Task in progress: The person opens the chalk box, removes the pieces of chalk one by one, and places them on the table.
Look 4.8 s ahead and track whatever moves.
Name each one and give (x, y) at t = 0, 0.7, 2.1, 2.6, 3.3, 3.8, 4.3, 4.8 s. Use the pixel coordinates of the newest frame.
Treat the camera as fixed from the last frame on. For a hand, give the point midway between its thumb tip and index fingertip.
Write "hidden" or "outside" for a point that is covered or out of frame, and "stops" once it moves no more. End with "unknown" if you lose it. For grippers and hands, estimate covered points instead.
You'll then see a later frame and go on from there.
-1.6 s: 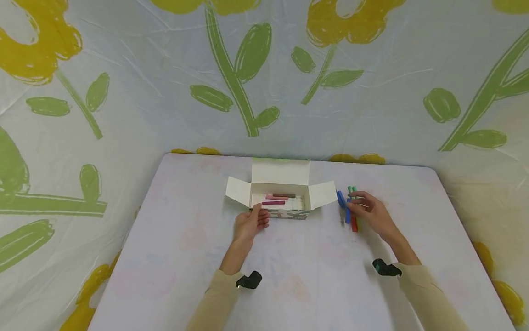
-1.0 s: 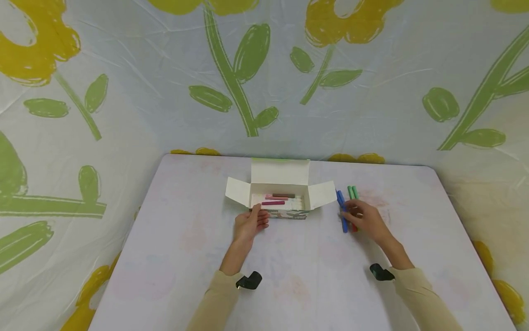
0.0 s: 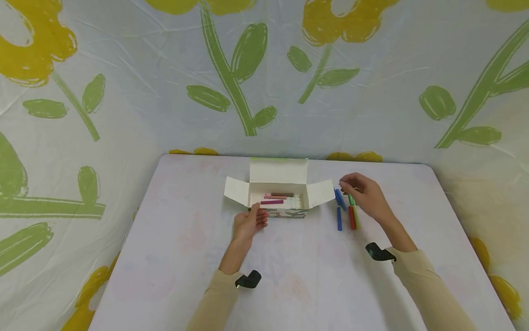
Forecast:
magenta chalk stick: (272, 202) (272, 202) (268, 203) (268, 201) (282, 189) (303, 185) (332, 178) (356, 188)
right hand: (349, 183) (318, 178) (276, 205) (275, 205) (289, 189) (310, 180) (342, 171) (366, 181)

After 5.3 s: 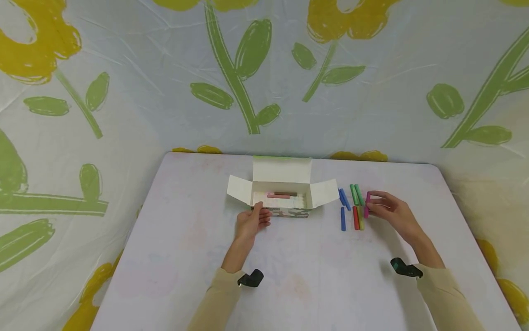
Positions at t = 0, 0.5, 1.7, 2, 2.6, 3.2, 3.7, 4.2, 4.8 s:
magenta chalk stick: (367, 205) (364, 217) (369, 217) stops
right hand: (378, 199) (373, 209) (349, 175) (331, 174) (304, 183) (284, 196) (275, 197) stops

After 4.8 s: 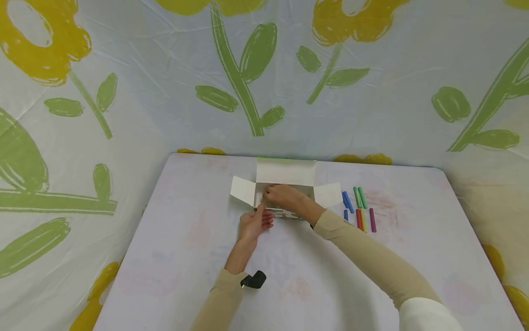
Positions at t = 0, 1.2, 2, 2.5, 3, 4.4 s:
pink chalk stick: hidden (293, 196) (326, 181) (356, 183) (374, 199) (376, 219)
right hand: (281, 198) (294, 189) (337, 172) (369, 175) (388, 190) (387, 201)

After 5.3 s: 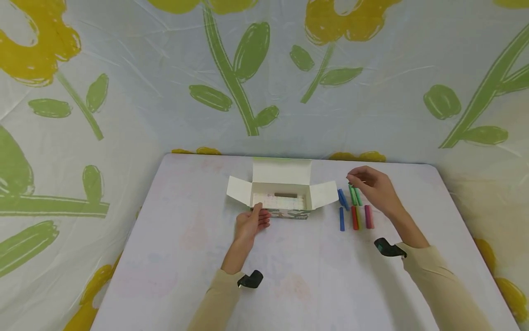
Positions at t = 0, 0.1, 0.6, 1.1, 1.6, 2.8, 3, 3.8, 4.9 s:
brown chalk stick: (286, 195) (286, 195) (286, 195) (286, 195) (286, 195) (276, 196) (275, 196) (289, 193) (325, 181)
right hand: (357, 177) (352, 176) (320, 178) (300, 186) (292, 198) (292, 199) (290, 200) (294, 195) (334, 175)

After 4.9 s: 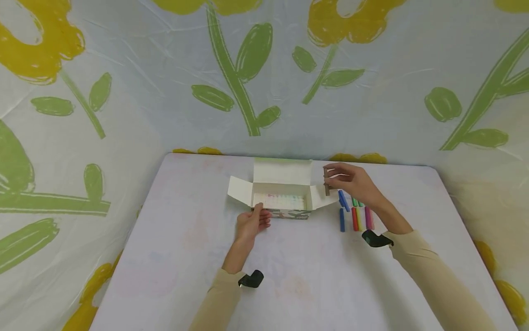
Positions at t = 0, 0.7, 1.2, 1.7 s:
brown chalk stick: (326, 182) (358, 190) (365, 207) (364, 218)
right hand: (335, 176) (368, 184) (375, 201) (373, 210)

